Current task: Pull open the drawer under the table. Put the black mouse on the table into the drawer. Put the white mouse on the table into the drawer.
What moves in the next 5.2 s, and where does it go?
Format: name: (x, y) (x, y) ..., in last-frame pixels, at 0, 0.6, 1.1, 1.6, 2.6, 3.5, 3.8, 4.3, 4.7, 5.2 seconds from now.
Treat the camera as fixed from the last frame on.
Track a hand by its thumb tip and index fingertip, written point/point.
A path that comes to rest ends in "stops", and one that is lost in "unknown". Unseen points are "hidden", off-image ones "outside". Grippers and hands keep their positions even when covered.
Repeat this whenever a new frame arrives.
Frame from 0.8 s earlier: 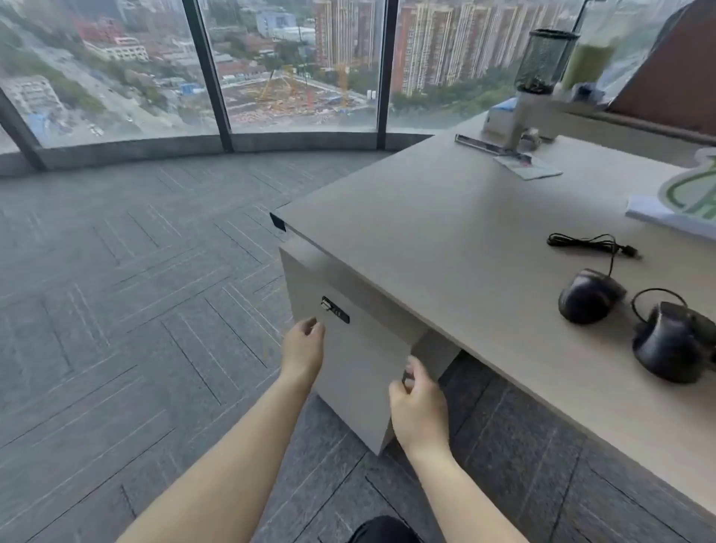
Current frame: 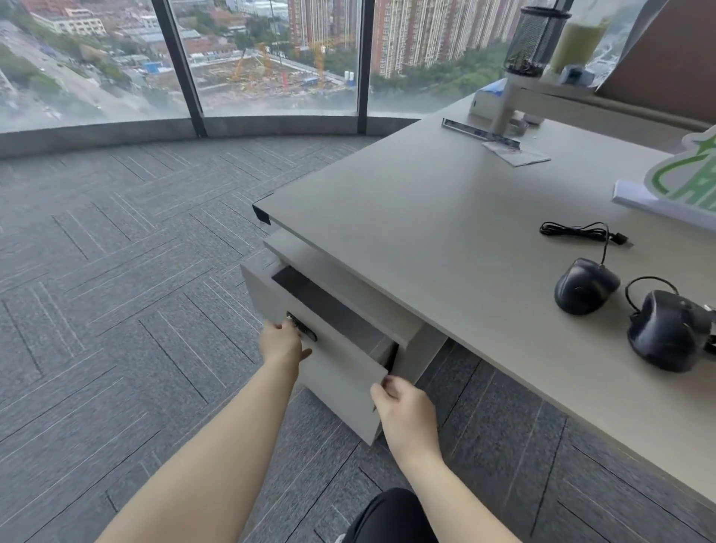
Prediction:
beige drawer with lock: (324, 316) (263, 391) (267, 382) stops
black wired mouse: (585, 287) (585, 287) (585, 287) (587, 285) (433, 85) (267, 365) (266, 373) (260, 379) stops
larger black wired mouse: (670, 330) (670, 330) (670, 330) (675, 326) (677, 191) (317, 361) (314, 380) (319, 371) stops
left hand: (287, 321)/(293, 326) (155, 429)/(172, 426) (175, 375)/(187, 354) (593, 307)/(580, 266) (467, 112)/(445, 34) (272, 375)/(260, 350) (263, 346)/(259, 329) (593, 311)/(599, 297) outside outside
right hand: (375, 389)/(370, 398) outside (319, 460)/(307, 472) (650, 322)/(666, 287) (638, 191)/(688, 97) (306, 371)/(307, 346) (319, 343)/(317, 329) (700, 348)/(680, 326) outside outside

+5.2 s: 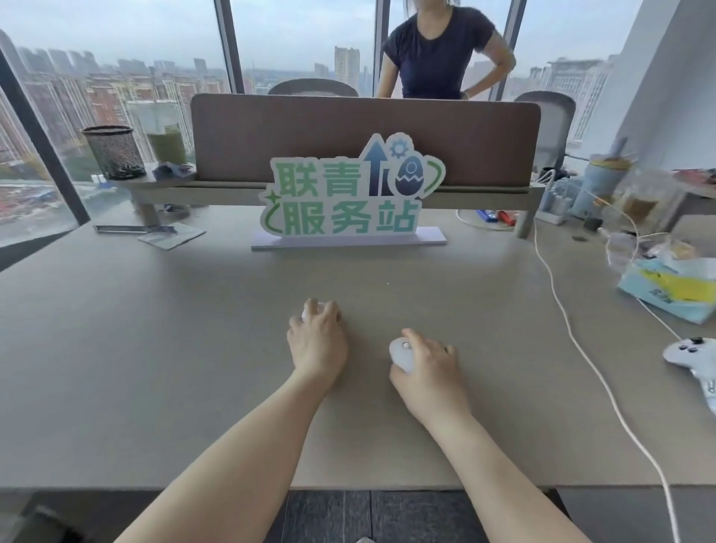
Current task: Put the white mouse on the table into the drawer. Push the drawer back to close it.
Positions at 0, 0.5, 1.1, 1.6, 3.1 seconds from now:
beige drawer with lock: (28, 524) (28, 524) (28, 524) (28, 524) outside
white wireless mouse: (315, 318) outside outside hidden outside
white wireless mouse: (407, 357) (50, 450) outside outside outside
left hand: (331, 327)/(336, 317) outside outside outside outside
right hand: (397, 366)/(403, 334) (42, 460)/(57, 393) outside outside outside

